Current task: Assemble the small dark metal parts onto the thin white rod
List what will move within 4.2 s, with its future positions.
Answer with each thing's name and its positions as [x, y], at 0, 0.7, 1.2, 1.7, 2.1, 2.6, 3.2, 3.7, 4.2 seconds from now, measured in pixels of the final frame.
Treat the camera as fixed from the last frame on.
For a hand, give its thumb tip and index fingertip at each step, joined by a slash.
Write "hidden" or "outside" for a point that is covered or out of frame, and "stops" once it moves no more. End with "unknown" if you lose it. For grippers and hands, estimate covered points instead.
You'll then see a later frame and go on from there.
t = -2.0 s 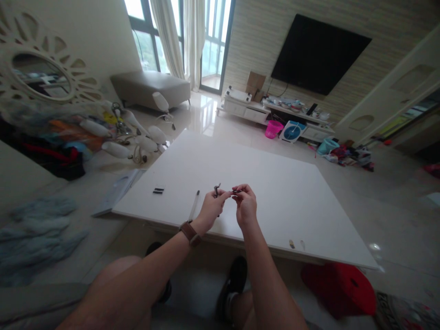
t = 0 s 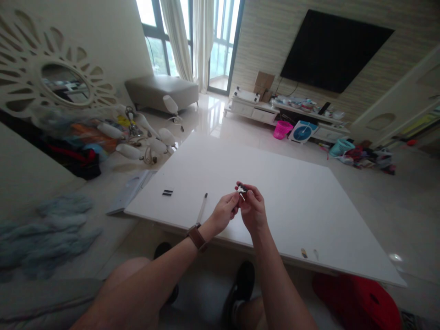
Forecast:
dark and silver razor handle: [240, 192] [239, 192] [238, 193] [237, 195] [238, 195] [238, 194] [240, 194] [227, 188] [231, 189]
small dark razor cartridge: [243, 189] [242, 188] [241, 190] [241, 192] [242, 192] [244, 192] [243, 191] [228, 183] [232, 184]
left hand: [240, 192]/[237, 206] [239, 192]/[238, 206] [240, 194]/[239, 207] [239, 195]/[238, 208] [240, 195]/[238, 208] [239, 194]/[238, 207] [240, 192]/[238, 207] [230, 186]/[232, 195] [233, 191]/[237, 192]

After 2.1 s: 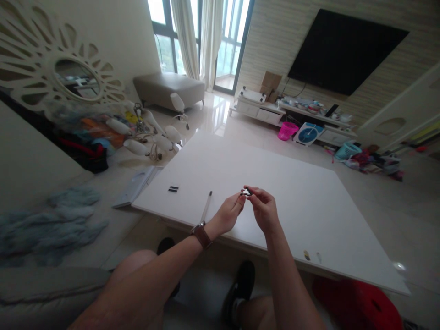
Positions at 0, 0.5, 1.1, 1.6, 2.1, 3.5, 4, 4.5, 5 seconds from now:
dark and silver razor handle: [244, 194] [246, 193] [246, 193] [230, 183] [242, 189] [270, 203] [267, 201] [260, 197] [235, 186]
small dark razor cartridge: [248, 192] [250, 191] [249, 191] [234, 182] [237, 183] [253, 201] [250, 198] [247, 196] [252, 196]
left hand: [246, 194]/[243, 207] [245, 193]/[243, 206] [246, 191]/[243, 205] [236, 185]/[237, 194] [239, 190]/[242, 191] [252, 203]/[244, 216] [248, 199]/[246, 210] [245, 196]/[241, 207] [227, 185]/[228, 187]
right hand: [250, 196]/[252, 192] [258, 190]/[259, 187] [250, 193]/[253, 185] [252, 189]/[251, 187] [246, 191]/[250, 182] [271, 187]/[258, 183] [265, 187]/[255, 186] [254, 189]/[249, 189] [253, 198]/[257, 194]

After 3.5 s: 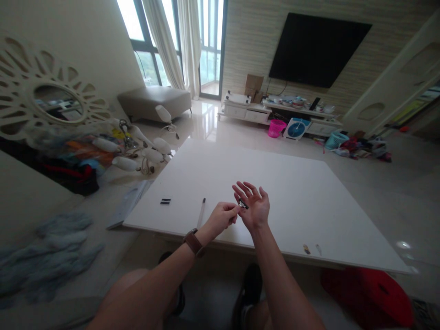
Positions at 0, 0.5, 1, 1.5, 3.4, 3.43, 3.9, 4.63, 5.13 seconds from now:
dark and silver razor handle: [239, 207] [237, 205] [232, 202] [212, 192] hidden hidden [193, 206] stops
small dark razor cartridge: [243, 204] [240, 200] [238, 199] [244, 198] [249, 196] [249, 196] [246, 195] [250, 196] [233, 200]
thin white toothbrush: [201, 212] [201, 212] [201, 212] [201, 212] [201, 212] [201, 212] [205, 215] [215, 212] [225, 205]
left hand: [242, 206]/[237, 219] [238, 202]/[238, 213] [235, 199]/[233, 210] [217, 190]/[219, 192] unknown
right hand: [260, 186]/[246, 185] [254, 188]/[244, 188] [244, 191]/[239, 192] [245, 199]/[249, 195] [249, 197]/[254, 190] [249, 197]/[253, 190] [246, 198]/[250, 190] [249, 196]/[257, 189] [233, 199]/[234, 199]

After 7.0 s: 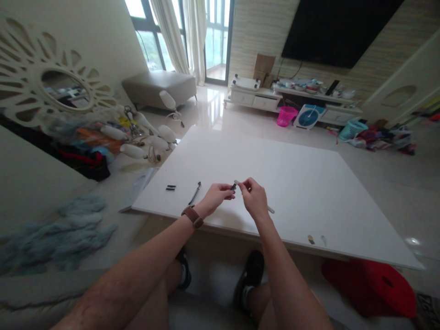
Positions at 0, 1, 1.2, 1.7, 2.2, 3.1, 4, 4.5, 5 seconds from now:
thin white toothbrush: [253, 195] [251, 197] [251, 196] [259, 195] [252, 195] [244, 189] [252, 198] [252, 197] [248, 202]
left hand: [236, 193]/[238, 191] [235, 193]/[236, 192] [235, 193]/[235, 192] [233, 191]/[233, 189] [233, 191]/[236, 189] [234, 184]/[231, 183] [234, 192]/[234, 191] [233, 189]/[233, 189] [232, 189]/[231, 188]
right hand: [239, 184]/[240, 190] [239, 185]/[241, 191] [237, 186]/[238, 192] [242, 183]/[243, 189] [240, 184]/[242, 190] [234, 181]/[237, 189] [237, 186]/[240, 195] [236, 186]/[238, 195] [230, 195]/[234, 204]

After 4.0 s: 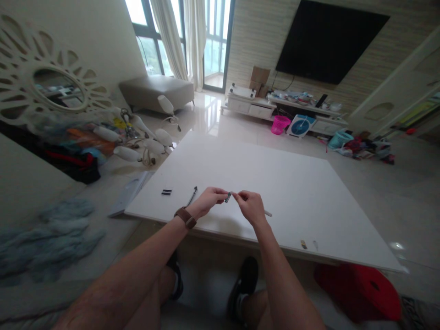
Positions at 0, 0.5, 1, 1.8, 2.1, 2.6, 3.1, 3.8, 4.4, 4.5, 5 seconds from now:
small dark razor cartridge: [228, 197] [227, 196] [226, 194] [228, 194] [228, 197] [227, 197] [227, 199] [227, 197] [227, 199] [231, 205] [216, 187]
left hand: [231, 198]/[231, 197] [230, 195]/[230, 195] [229, 194]/[228, 194] [229, 195]/[229, 195] [229, 197]/[230, 196] [229, 197]/[230, 197] [229, 198]/[230, 198] [228, 197]/[230, 197] [229, 199]/[231, 200] [232, 206]/[235, 206] [213, 189]/[215, 188]
right hand: [234, 192]/[237, 201] [233, 191]/[235, 201] [227, 201]/[231, 210] [229, 197]/[231, 207] [232, 195]/[234, 203] [233, 193]/[236, 202] [234, 192]/[237, 202] [234, 192]/[238, 202] [234, 191]/[238, 203] [237, 188]/[240, 200] [244, 185]/[247, 198]

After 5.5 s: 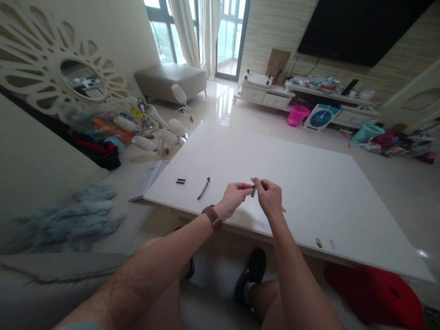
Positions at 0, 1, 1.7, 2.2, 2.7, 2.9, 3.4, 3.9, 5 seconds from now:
small dark razor cartridge: [254, 191] [243, 185] [242, 188] [242, 189] [241, 187] stops
left hand: [254, 191]/[254, 190] [243, 184]/[243, 183] [245, 188]/[245, 187] [244, 187]/[244, 187] stops
right hand: [255, 178]/[257, 191] [245, 187]/[246, 197] [252, 182]/[255, 193] [249, 183]/[250, 193] [252, 180]/[253, 191] [247, 184]/[247, 193] [247, 182]/[248, 192] stops

